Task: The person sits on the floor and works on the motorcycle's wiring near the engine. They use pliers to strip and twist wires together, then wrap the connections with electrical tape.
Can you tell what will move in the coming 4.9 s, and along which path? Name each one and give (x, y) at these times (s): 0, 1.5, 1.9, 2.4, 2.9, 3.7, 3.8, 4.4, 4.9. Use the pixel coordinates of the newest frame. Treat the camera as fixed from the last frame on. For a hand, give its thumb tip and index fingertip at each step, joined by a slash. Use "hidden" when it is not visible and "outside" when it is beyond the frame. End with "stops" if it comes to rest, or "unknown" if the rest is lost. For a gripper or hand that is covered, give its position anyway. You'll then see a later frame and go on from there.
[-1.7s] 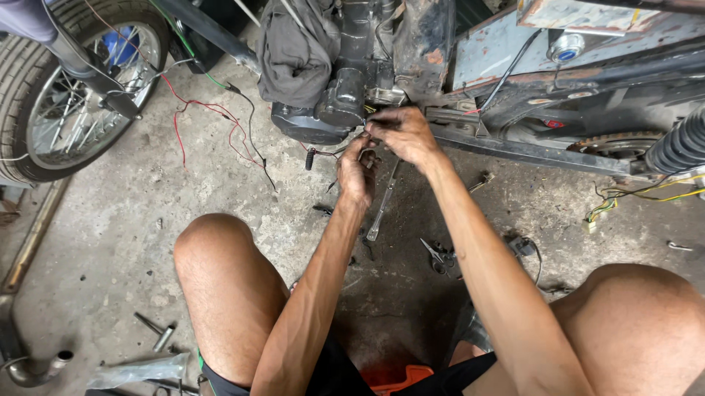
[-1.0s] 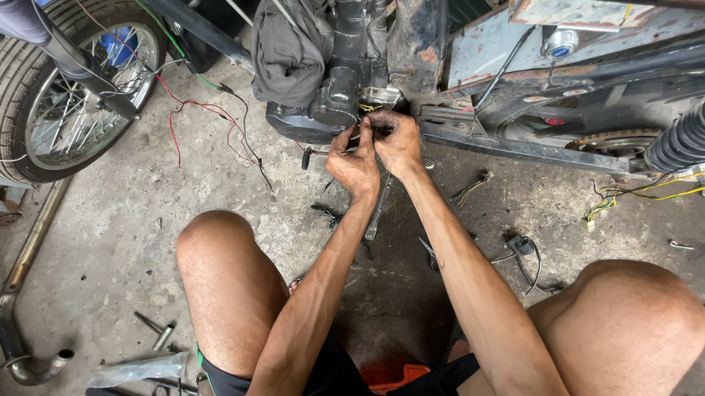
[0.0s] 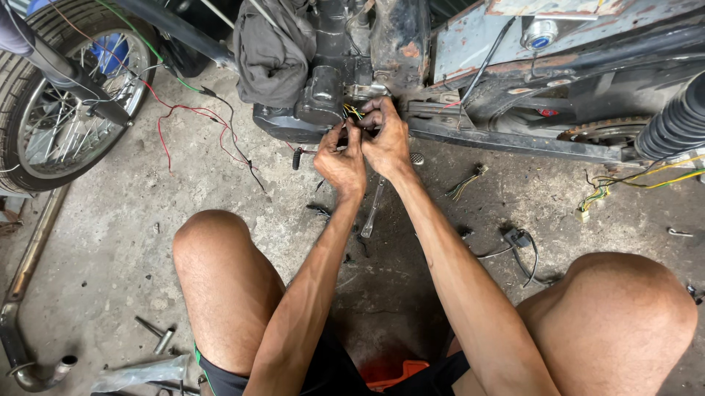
right hand: (359, 131)/(362, 107) (360, 117)/(355, 110) (361, 116)/(355, 110) (363, 118)/(359, 114) (362, 122)/(362, 117) (359, 123)/(359, 121) (363, 122)/(362, 121) (363, 123)/(364, 121) (361, 117)/(362, 114)

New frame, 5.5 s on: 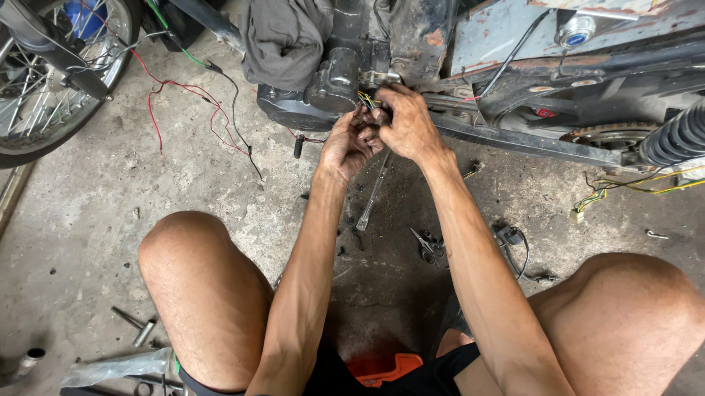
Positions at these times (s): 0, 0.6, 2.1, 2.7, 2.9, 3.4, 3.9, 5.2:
right hand: (375, 109)/(376, 107) (368, 122)/(371, 117) (370, 112)/(370, 117) (363, 118)/(363, 117) (373, 115)/(372, 115) (392, 123)/(386, 112) (392, 119)/(388, 114) (371, 117)/(368, 117)

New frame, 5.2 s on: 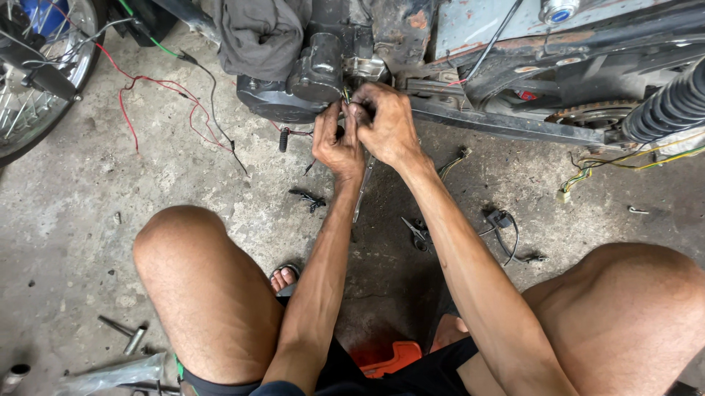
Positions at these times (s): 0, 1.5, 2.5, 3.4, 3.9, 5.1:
yellow, green and black wire bundle: (347, 97) (348, 94) (351, 90) (349, 91) (349, 88) (349, 83)
left hand: (347, 106)/(344, 102) (344, 108)/(345, 107) (343, 111)/(345, 110) (341, 112)/(342, 112) (340, 114)/(345, 116) (353, 116)/(354, 115)
right hand: (354, 107)/(351, 107) (355, 124)/(354, 118) (340, 93)/(338, 88) (346, 101)/(342, 99) (343, 94)/(339, 95) (338, 96)/(338, 78)

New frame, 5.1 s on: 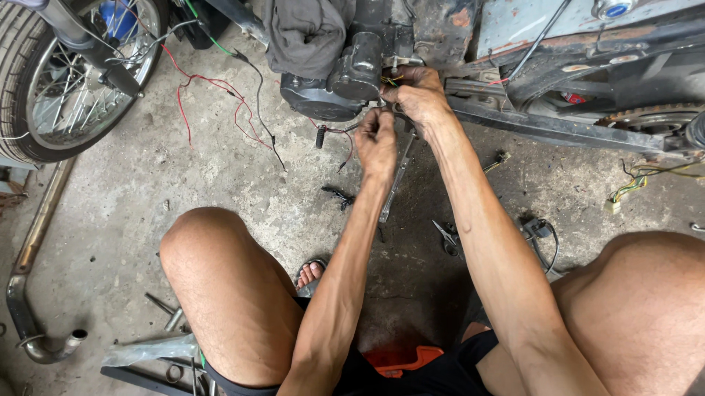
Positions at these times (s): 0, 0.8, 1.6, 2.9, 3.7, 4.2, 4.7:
left hand: (391, 115)/(392, 114) (381, 121)/(387, 122) (376, 124)/(382, 126) (377, 111)/(376, 104) (382, 111)/(380, 111) (377, 110)/(375, 111) (381, 117)/(382, 117)
right hand: (378, 95)/(379, 77) (377, 104)/(380, 84) (382, 100)/(386, 82) (383, 103)/(383, 90) (380, 98)/(379, 91) (384, 104)/(388, 84) (379, 101)/(381, 92)

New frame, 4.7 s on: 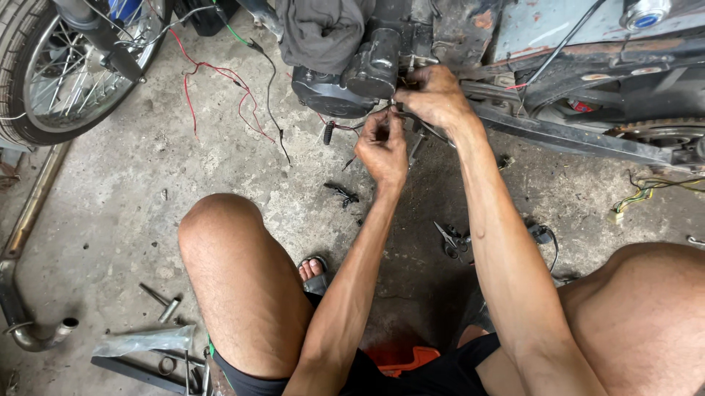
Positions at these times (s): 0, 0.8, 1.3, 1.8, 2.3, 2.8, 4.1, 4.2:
left hand: (394, 116)/(394, 116) (388, 115)/(388, 113) (388, 114)/(390, 112) (388, 114)/(391, 114) (389, 115)/(391, 116) (402, 134)/(404, 130) (417, 84)/(421, 96) (411, 78)/(415, 93)
right hand: (393, 99)/(395, 90) (393, 96)/(400, 87) (400, 102)/(396, 99) (396, 103)/(393, 102) (398, 103)/(395, 97) (401, 100)/(396, 108) (414, 79)/(413, 68) (414, 79)/(413, 67)

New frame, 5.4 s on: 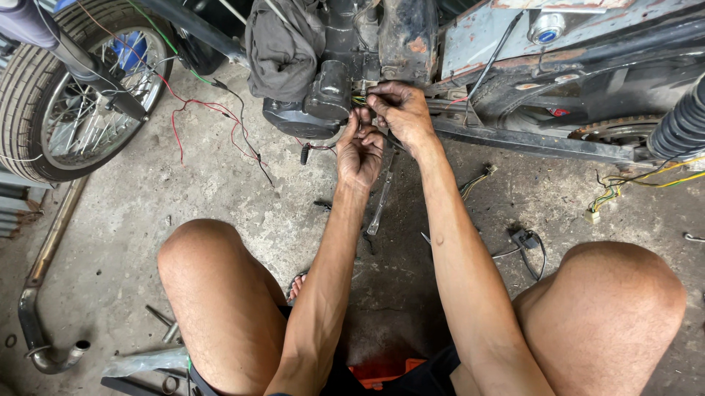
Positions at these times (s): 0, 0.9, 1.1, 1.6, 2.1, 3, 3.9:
yellow, green and black wire bundle: (361, 100) (357, 107) stops
left hand: (354, 113)/(359, 109) (354, 114)/(355, 118) (353, 111)/(355, 118) (350, 112)/(356, 120) (347, 114)/(352, 121) (355, 119)/(356, 121) (355, 109)/(361, 117)
right hand: (370, 98)/(367, 91) (369, 106)/(362, 102) (370, 107)/(363, 99) (363, 99)/(362, 106) (362, 112)/(361, 113) (358, 117)/(361, 117) (367, 117)/(366, 118)

